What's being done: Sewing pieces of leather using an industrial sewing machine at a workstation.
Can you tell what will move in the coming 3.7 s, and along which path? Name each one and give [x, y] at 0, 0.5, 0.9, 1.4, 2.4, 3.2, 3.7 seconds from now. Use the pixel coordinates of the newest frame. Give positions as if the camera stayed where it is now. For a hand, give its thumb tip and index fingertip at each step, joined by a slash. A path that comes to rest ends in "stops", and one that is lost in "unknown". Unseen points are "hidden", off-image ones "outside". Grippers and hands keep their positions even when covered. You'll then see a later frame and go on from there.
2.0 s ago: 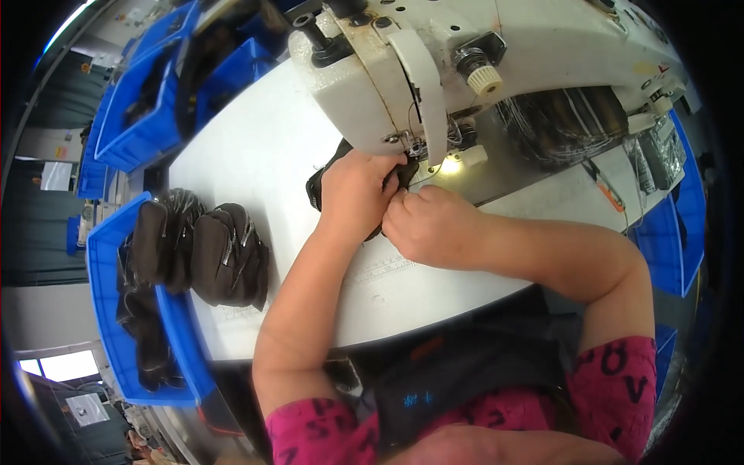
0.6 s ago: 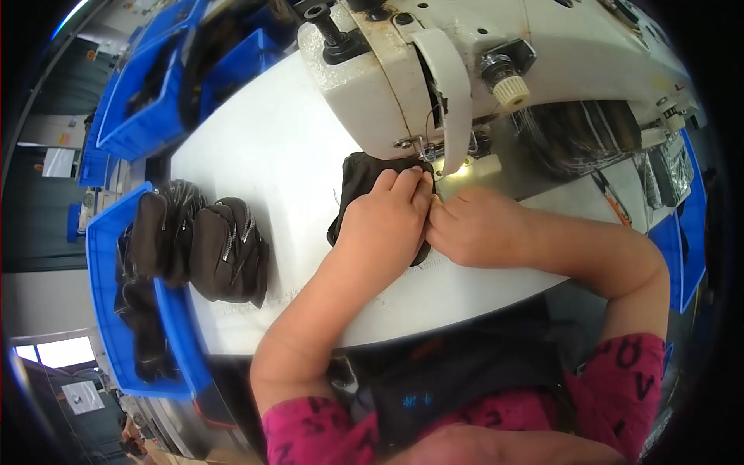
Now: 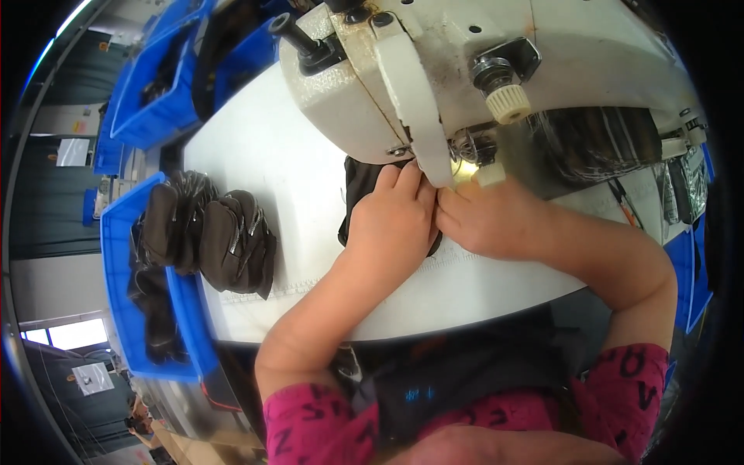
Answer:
left hand: [419, 217]/[429, 167] [387, 205]/[396, 173] [418, 192]/[411, 173] [416, 212]/[428, 193] [421, 206]/[431, 180] [419, 217]/[426, 196] [421, 221]/[432, 201]
right hand: [459, 220]/[457, 213] [449, 231]/[443, 220] [449, 243]/[445, 234] [459, 248]/[456, 235] [459, 244]/[459, 232] [457, 261]/[449, 234] [457, 262]/[450, 236]

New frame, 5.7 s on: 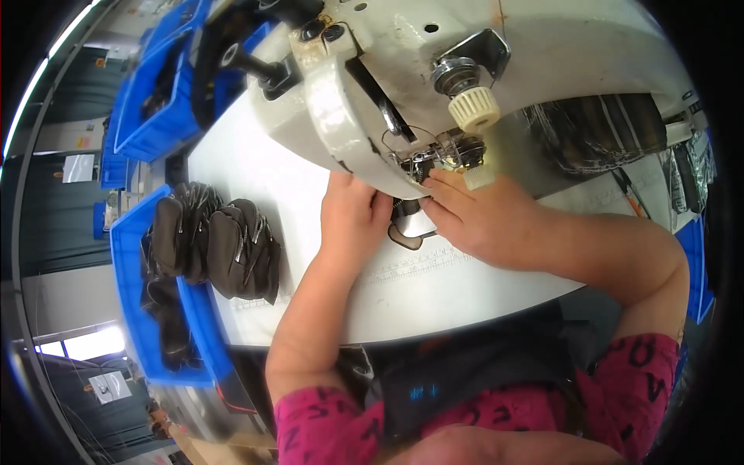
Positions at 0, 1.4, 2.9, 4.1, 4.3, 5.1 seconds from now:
left hand: [382, 188]/[386, 167] [408, 190]/[416, 174] [416, 208]/[429, 174] [410, 193]/[421, 177] [416, 193]/[427, 175] [398, 208]/[390, 180]
right hand: [457, 227]/[438, 207] [452, 231]/[443, 214] [456, 237]/[449, 223] [454, 230]/[443, 212] [457, 227]/[446, 209] [456, 217]/[436, 194]

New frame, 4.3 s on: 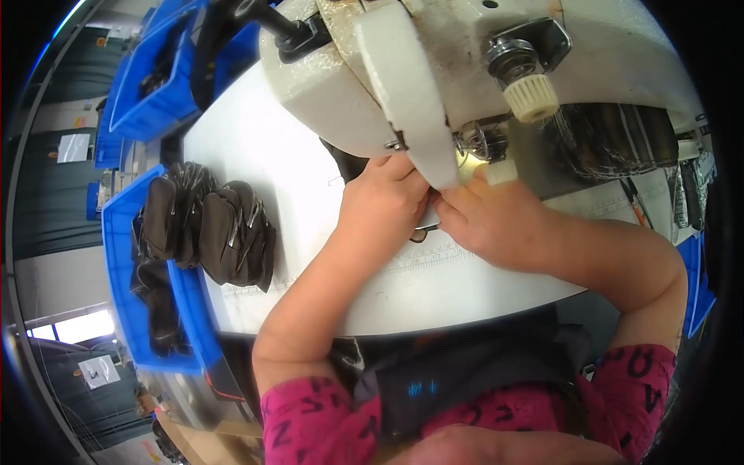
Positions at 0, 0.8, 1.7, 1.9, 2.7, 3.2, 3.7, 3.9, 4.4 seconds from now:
dark zippered leather pouch with plaid lining: [374, 174] [381, 168] [384, 183] [384, 189] [393, 189] [382, 197] [383, 200] [397, 201] [378, 192]
left hand: [420, 185]/[434, 167] [402, 199]/[396, 169] [414, 199]/[418, 186] [411, 186]/[417, 175] [365, 167]/[367, 155] [405, 222]/[418, 198] [415, 224]/[417, 183] [405, 204]/[407, 177] [411, 195]/[421, 167]
right hand: [461, 222]/[451, 203] [461, 212]/[442, 187] [455, 225]/[448, 212] [457, 223]/[453, 215] [450, 232]/[432, 214] [453, 234]/[446, 223] [446, 217]/[440, 209] [449, 214]/[447, 206] [439, 239]/[431, 205]

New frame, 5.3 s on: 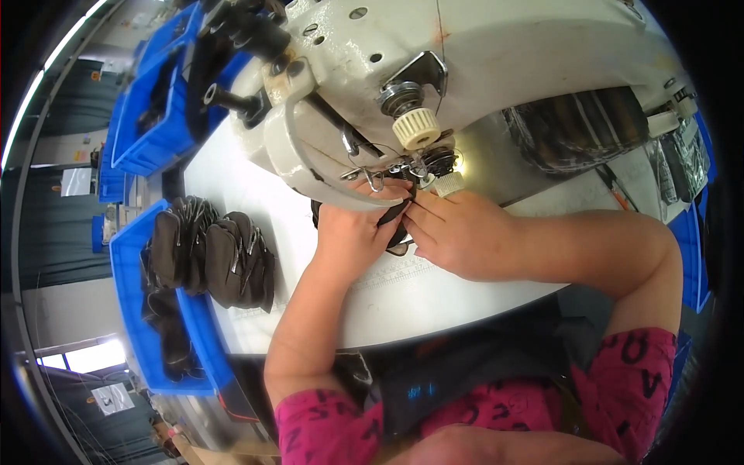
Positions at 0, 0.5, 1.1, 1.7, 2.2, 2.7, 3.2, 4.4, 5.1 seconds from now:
left hand: [400, 206]/[404, 196] [399, 209]/[405, 196] [402, 203]/[401, 183] [404, 214]/[413, 191] [407, 226]/[416, 202] [408, 231]/[416, 206] [408, 225]/[416, 199] [406, 200]/[409, 176] [407, 203]/[411, 187]
right hand: [432, 241]/[422, 222] [431, 260]/[419, 237] [422, 263]/[424, 230] [437, 253]/[432, 230] [448, 254]/[438, 228] [448, 267]/[435, 239] [447, 267]/[433, 238] [450, 242]/[444, 231] [449, 241]/[445, 228]

